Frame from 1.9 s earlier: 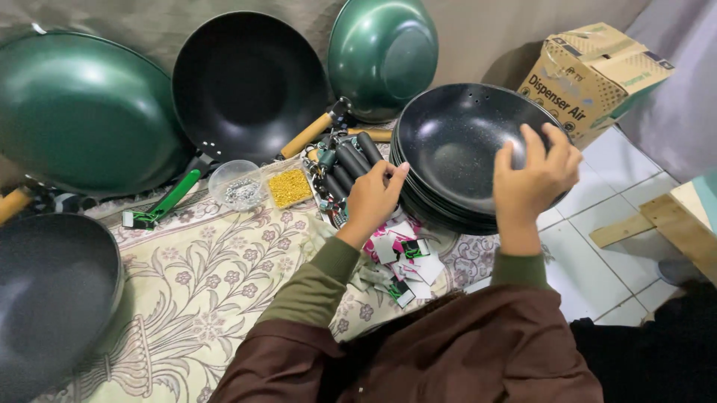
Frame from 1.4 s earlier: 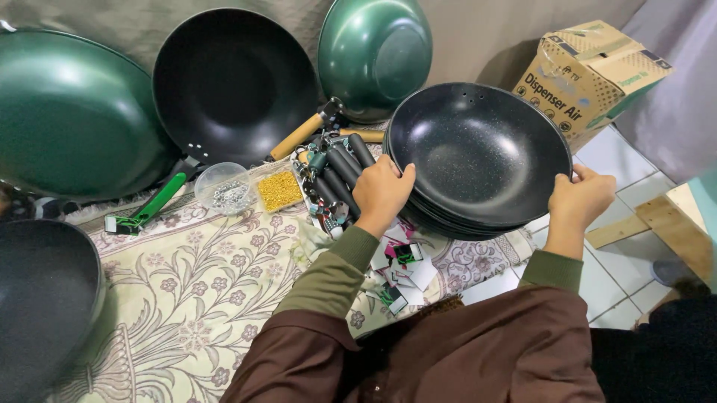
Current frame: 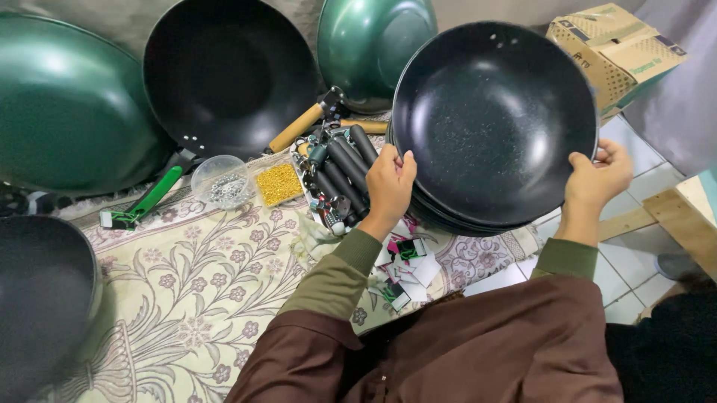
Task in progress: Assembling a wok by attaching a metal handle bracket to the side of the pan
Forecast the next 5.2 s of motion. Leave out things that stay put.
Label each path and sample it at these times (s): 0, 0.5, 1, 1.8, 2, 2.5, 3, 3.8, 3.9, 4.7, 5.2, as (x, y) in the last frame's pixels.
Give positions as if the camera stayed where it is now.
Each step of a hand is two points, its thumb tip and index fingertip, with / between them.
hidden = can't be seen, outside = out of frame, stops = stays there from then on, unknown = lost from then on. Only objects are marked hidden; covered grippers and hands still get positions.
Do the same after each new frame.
speckled black wok with green exterior, no handle: (494, 124) (402, 117) (243, 247) (231, 290) (230, 291) (230, 288) (231, 289) (216, 292) stops
metal handle bracket: hidden hidden hidden hidden hidden hidden hidden hidden hidden (319, 209) (302, 195)
left hand: (409, 157)/(400, 167) (310, 182)/(307, 171) (161, 296)/(144, 310) (158, 294)/(132, 292) (185, 280)/(130, 265) (188, 285)/(139, 237) (174, 249)/(161, 217) (185, 227)/(187, 193) (186, 225)/(191, 191) (312, 214)/(313, 211) (285, 214)/(290, 193)
right hand: (578, 158)/(596, 141) (529, 149)/(545, 112) (349, 187)/(351, 168) (320, 239)/(318, 215) (313, 233)/(307, 203) (316, 226)/(318, 222) (311, 229)/(309, 217) (310, 245)/(322, 251) (311, 252)/(322, 257) (318, 218)/(324, 208) (313, 201)/(317, 198)

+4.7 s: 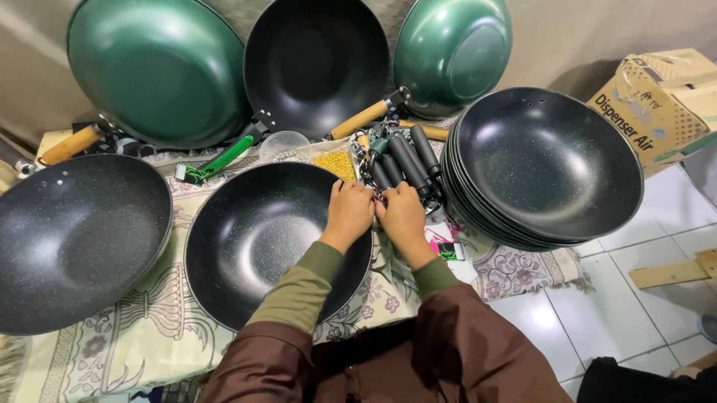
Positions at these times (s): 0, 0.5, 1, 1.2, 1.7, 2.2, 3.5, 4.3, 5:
speckled black wok with green exterior, no handle: (278, 246) (278, 246) (278, 246) (278, 246) (278, 246) (278, 246) (282, 244) (270, 247) (233, 232)
metal handle bracket: (380, 197) (374, 179) (332, 199) (327, 204) (332, 205) (334, 204) (355, 197) (348, 191) (324, 151)
left hand: (372, 201)/(372, 198) (355, 193)/(365, 175) (326, 199)/(327, 195) (321, 202)/(323, 198) (313, 212)/(314, 185) (314, 211)/(316, 186) (370, 276)/(361, 250) (348, 283)/(345, 259) (248, 249)/(250, 242)
right hand: (378, 205)/(385, 197) (381, 187)/(385, 185) (339, 199)/(334, 202) (329, 205)/(329, 205) (338, 205)/(337, 208) (338, 209)/(337, 205) (348, 198)/(348, 201) (349, 195)/(345, 190) (321, 154)/(314, 149)

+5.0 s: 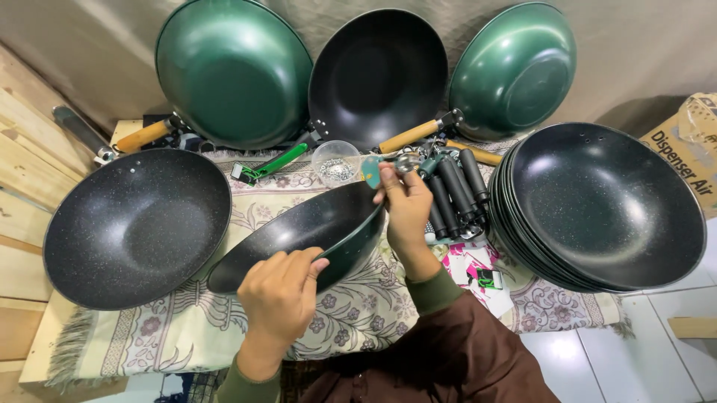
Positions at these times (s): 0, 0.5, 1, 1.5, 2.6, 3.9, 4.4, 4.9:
metal handle bracket: (389, 169) (358, 209) (343, 231) (341, 229) (333, 236) (328, 246) stops
left hand: (317, 257)/(319, 251) (289, 244)/(288, 245) (292, 243)/(290, 252) (290, 245)/(291, 253) (287, 250)/(286, 264) (312, 266)/(296, 259) stops
right hand: (386, 172)/(379, 166) (356, 216)/(353, 207) (344, 228)/(342, 224) (340, 223)/(338, 219) (331, 237)/(329, 228) (327, 244)/(324, 237) (325, 248)/(323, 238) (326, 251)/(324, 239)

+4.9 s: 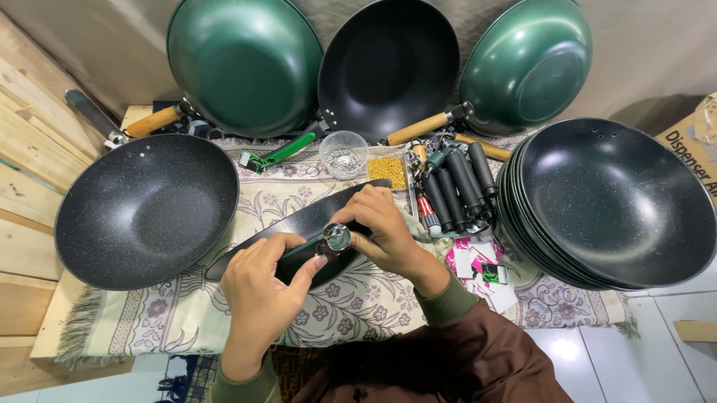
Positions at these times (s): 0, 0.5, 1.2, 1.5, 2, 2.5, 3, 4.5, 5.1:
metal handle bracket: (334, 241) (334, 242) (333, 243) (336, 243) (335, 244) (335, 244) (336, 246) (338, 245) (336, 255)
right hand: (333, 241)/(332, 229) (335, 245)/(334, 231) (348, 247)/(339, 220) (350, 256)/(344, 226) (353, 253)/(347, 230) (352, 252)/(348, 229) (352, 254)/(349, 230) (352, 254)/(348, 230) (351, 261)/(347, 241)

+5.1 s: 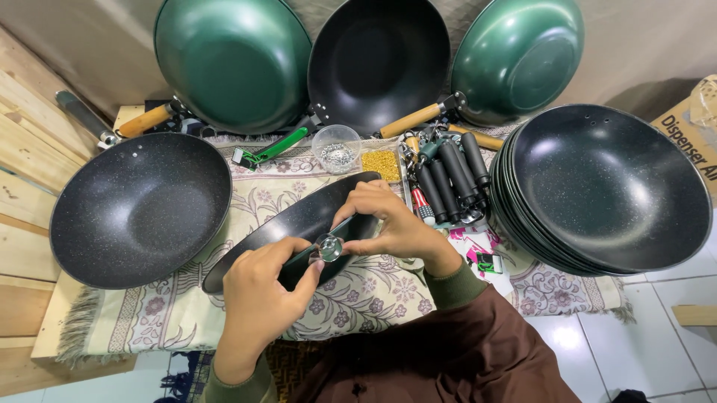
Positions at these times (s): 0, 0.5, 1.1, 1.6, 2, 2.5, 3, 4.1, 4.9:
speckled black wok with green exterior, no handle: (299, 234) (295, 238) (291, 211) (285, 205) (285, 203) (293, 204) (297, 206) (295, 211) (294, 214)
metal handle bracket: (328, 250) (318, 260) (282, 242) (277, 238) (276, 232) (292, 228) (297, 233) (293, 241) (295, 240)
round clear plastic tub of silver screws: (336, 149) (336, 149) (336, 149) (329, 141) (330, 133) (374, 192) (379, 196) (353, 205) (353, 205)
left hand: (313, 266)/(306, 254) (317, 274)/(315, 270) (292, 255)/(288, 260) (289, 249)/(287, 249) (285, 246)/(284, 249) (301, 242)/(299, 248) (305, 247)/(302, 249) (302, 251)/(301, 249) (303, 254)/(299, 254)
right hand: (344, 255)/(339, 235) (334, 258)/(324, 237) (348, 167)/(344, 154) (335, 168)/(338, 162) (343, 159)/(343, 156) (380, 216)/(378, 210) (381, 222)/(386, 220) (382, 210)/(378, 208) (376, 214)/(374, 211)

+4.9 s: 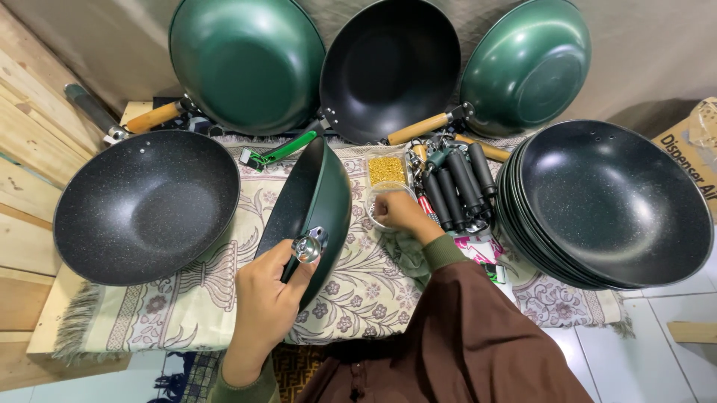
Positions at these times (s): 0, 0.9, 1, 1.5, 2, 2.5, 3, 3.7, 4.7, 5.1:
speckled black wok with green exterior, no handle: (308, 219) (302, 229) stops
metal handle bracket: (309, 245) (326, 250) (327, 250) (333, 246) (338, 249) (339, 248) (341, 249) (333, 245) (330, 241) (337, 248)
small silver screw: hidden (324, 156) (304, 170) hidden hidden hidden hidden hidden hidden hidden
left hand: (317, 259)/(312, 259) (330, 261)/(322, 262) (330, 262)/(321, 262) (330, 262)/(319, 252) (332, 263)/(320, 264) (330, 264)/(321, 264) (331, 264)/(323, 264) (328, 258)/(314, 260) (332, 261)/(318, 258) (335, 261)/(324, 262)
right hand: (383, 220)/(381, 216) (330, 161)/(327, 153) (311, 175)/(310, 166) (324, 225)/(319, 235) (327, 237)/(324, 245) (334, 241)/(330, 245) (330, 240)/(328, 245) (310, 234)/(349, 215) (346, 231)/(326, 231) (350, 239)/(337, 243)

